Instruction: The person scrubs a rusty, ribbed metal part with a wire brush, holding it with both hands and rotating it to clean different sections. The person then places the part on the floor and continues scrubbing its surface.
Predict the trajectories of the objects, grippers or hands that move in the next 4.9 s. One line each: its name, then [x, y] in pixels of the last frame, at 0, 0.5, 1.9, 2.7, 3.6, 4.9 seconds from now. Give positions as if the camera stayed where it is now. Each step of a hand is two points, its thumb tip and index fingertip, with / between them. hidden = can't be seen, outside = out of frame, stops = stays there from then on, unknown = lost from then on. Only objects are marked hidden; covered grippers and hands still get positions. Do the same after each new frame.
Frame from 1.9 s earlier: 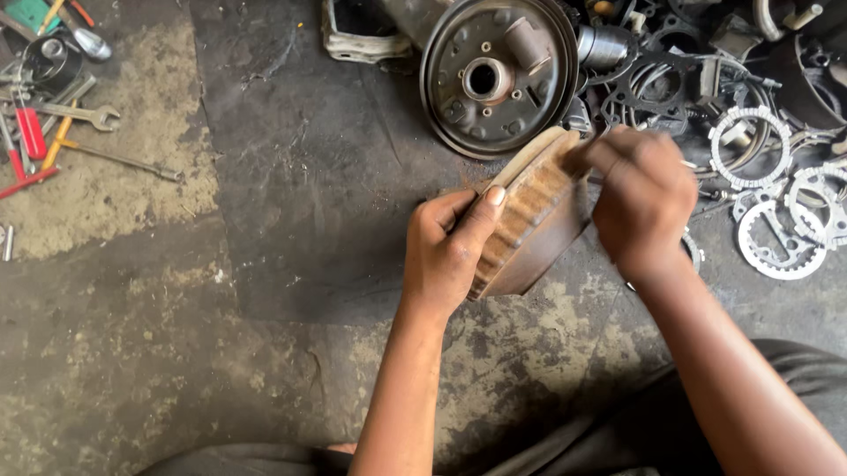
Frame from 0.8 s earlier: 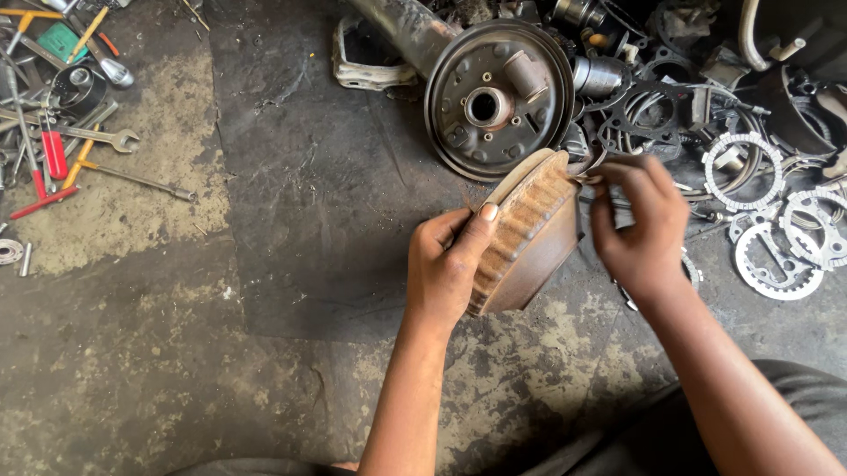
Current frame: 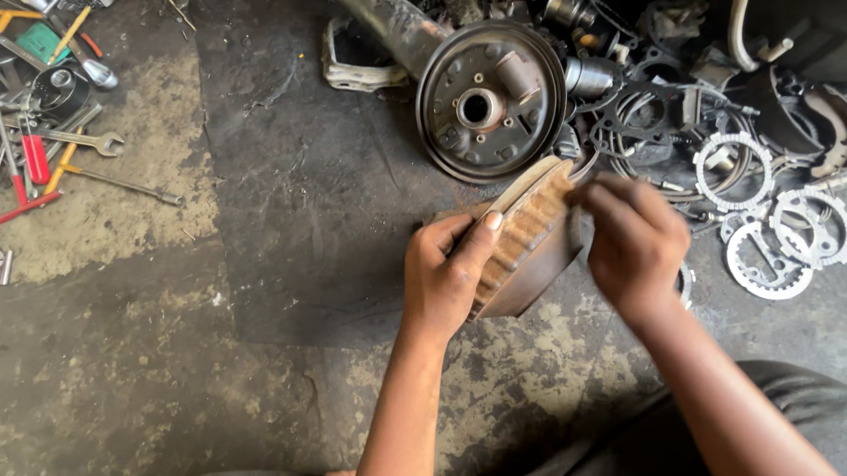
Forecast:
rusty ribbed brake drum: [528, 241] [529, 238] [544, 243] [514, 250] [509, 240] [528, 246]
small folded piece of sandpaper: [574, 196] [548, 216] [593, 192] [535, 235] [576, 196] [586, 199]
left hand: [493, 218]/[496, 250] [500, 211]/[503, 246] [513, 218]/[497, 262] [470, 219]/[455, 261] [459, 210]/[455, 252] [486, 217]/[493, 242]
right hand: [588, 187]/[580, 184] [564, 211]/[559, 210] [631, 191]/[605, 187] [560, 245]/[556, 233] [594, 202]/[588, 190] [610, 200]/[595, 186]

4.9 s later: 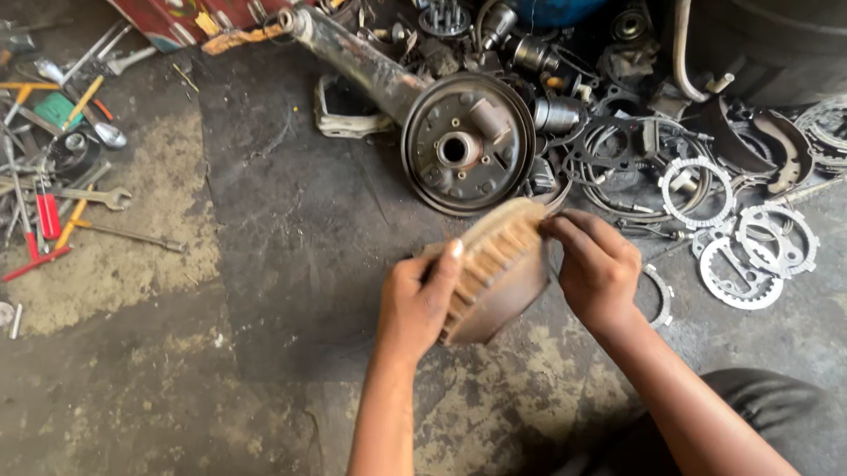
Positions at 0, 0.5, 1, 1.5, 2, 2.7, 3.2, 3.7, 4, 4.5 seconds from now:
rusty ribbed brake drum: [495, 272] [494, 270] [494, 267] [486, 262] [493, 269] [499, 254] [502, 257] [486, 250] [487, 256] [495, 256]
small folded piece of sandpaper: [543, 227] [547, 219] [525, 239] hidden hidden [571, 189] [568, 183] [523, 192] [519, 199] [530, 200]
left hand: [454, 249]/[465, 271] [452, 239]/[461, 260] [453, 241]/[455, 272] [453, 234]/[459, 265] [460, 236]/[458, 273] [418, 237]/[416, 279] [451, 240]/[453, 274] [440, 233]/[453, 257] [446, 242]/[462, 268] [455, 253]/[468, 272]
right hand: [564, 227]/[549, 215] [563, 228]/[548, 212] [535, 241]/[532, 233] [529, 266]/[510, 244] [591, 232]/[583, 232] [580, 188]/[568, 189] [590, 174]/[583, 177] [537, 196]/[541, 190] [531, 200]/[525, 188] [549, 211]/[537, 195]

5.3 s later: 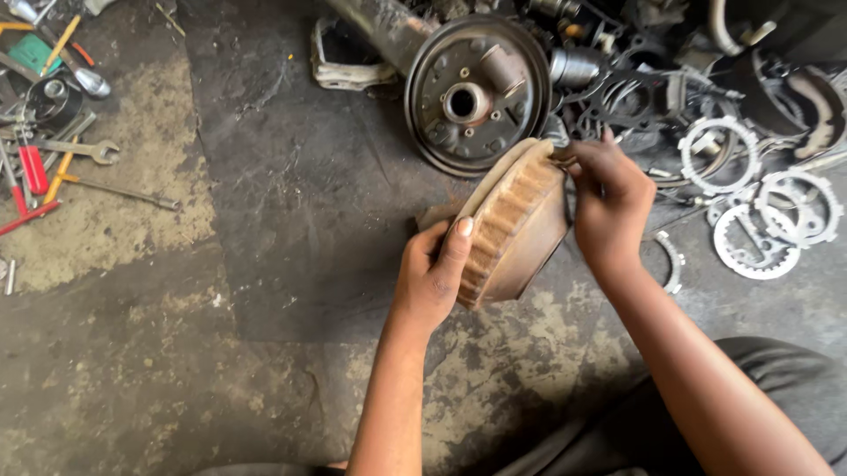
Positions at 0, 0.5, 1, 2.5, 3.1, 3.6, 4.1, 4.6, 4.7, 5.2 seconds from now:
rusty ribbed brake drum: [513, 226] [513, 232] [503, 216] [504, 226] [509, 226] [503, 223] [501, 217] [515, 218] [508, 221] [500, 214]
small folded piece of sandpaper: [561, 157] [557, 180] hidden [554, 162] [562, 158] [492, 216] [531, 182] [564, 152] [545, 173] [573, 172]
left hand: [464, 226]/[479, 247] [470, 228]/[481, 250] [450, 225]/[468, 239] [459, 224]/[472, 247] [457, 230]/[476, 248] [456, 222]/[475, 235] [458, 214]/[466, 239] [474, 215]/[480, 245] [468, 220]/[485, 241] [444, 216]/[473, 233]
right hand: [580, 161]/[568, 150] [564, 172]/[555, 186] [490, 249]/[488, 247] [569, 168]/[563, 162] [574, 165]/[568, 155] [513, 239]/[501, 232] [516, 231]/[499, 230] [580, 158]/[570, 156] [569, 172]/[550, 173] [467, 281]/[450, 257]

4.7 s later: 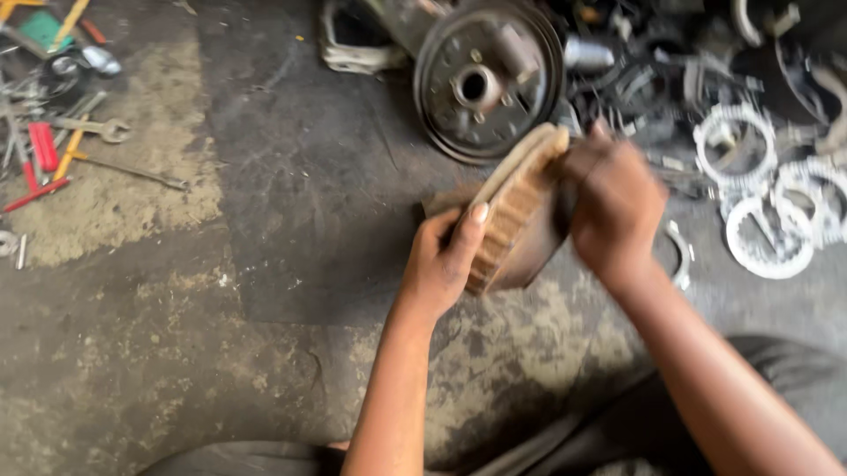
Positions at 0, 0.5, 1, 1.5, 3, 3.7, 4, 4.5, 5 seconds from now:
small folded piece of sandpaper: [559, 164] [585, 165] [603, 166] [602, 143] [473, 225] [548, 182] [576, 165] [575, 160] [533, 183]
left hand: [479, 209]/[494, 232] [455, 205]/[482, 223] [467, 213]/[479, 241] [424, 203]/[437, 214] [455, 199]/[475, 218] [469, 200]/[485, 218] [482, 200]/[492, 230] [480, 206]/[494, 233] [472, 203]/[489, 230]
right hand: [582, 164]/[563, 164] [477, 270]/[461, 246] [609, 159]/[592, 159] [610, 138]/[601, 144] [495, 255]/[482, 240] [511, 231]/[498, 222] [588, 162]/[579, 154] [589, 151]/[574, 157] [553, 195]/[537, 187]

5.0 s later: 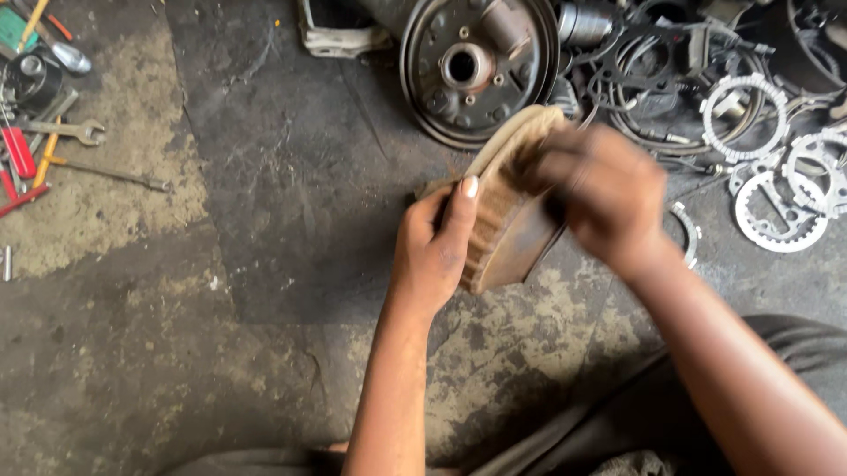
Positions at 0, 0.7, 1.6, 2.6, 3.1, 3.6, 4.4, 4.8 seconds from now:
rusty ribbed brake drum: [513, 202] [517, 209] [512, 212] [537, 206] [516, 206] stops
small folded piece of sandpaper: [532, 164] [565, 136] hidden [582, 133] [568, 137] [571, 142] [527, 157] [516, 171]
left hand: [467, 188]/[487, 216] [465, 189]/[480, 217] [475, 194]/[477, 233] [497, 181]/[503, 214] [467, 180]/[484, 193] [468, 180]/[483, 204] [474, 176]/[485, 213] [479, 178]/[486, 218]
right hand: [554, 176]/[537, 169] [574, 140]/[567, 129] [544, 178]/[547, 176] [612, 131]/[596, 116] [579, 151]/[574, 127] [589, 151]/[577, 132] [549, 154]/[533, 153] [532, 162]/[530, 157]

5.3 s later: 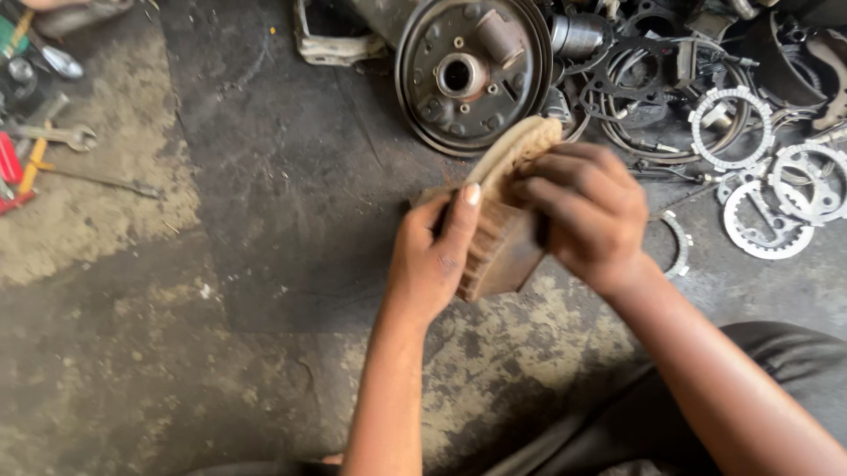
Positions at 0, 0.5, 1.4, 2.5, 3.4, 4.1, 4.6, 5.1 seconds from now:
rusty ribbed brake drum: [508, 212] [516, 212] [511, 210] [501, 212] [486, 209] [501, 209] [508, 218] [507, 197]
small folded piece of sandpaper: [517, 184] [559, 143] [571, 144] [502, 187] [555, 154] [596, 133] [600, 118] [571, 131]
left hand: [473, 183]/[491, 213] [475, 191]/[487, 226] [460, 191]/[475, 210] [457, 190]/[466, 222] [426, 191]/[435, 205] [410, 193]/[435, 224] [475, 197]/[449, 233] [463, 183]/[447, 230]
right hand: [535, 177]/[534, 175] [573, 153]/[560, 138] [591, 149]/[571, 139] [534, 186]/[534, 177] [566, 161]/[546, 148] [590, 129]/[590, 123] [612, 107]/[609, 111] [578, 131]/[579, 132]

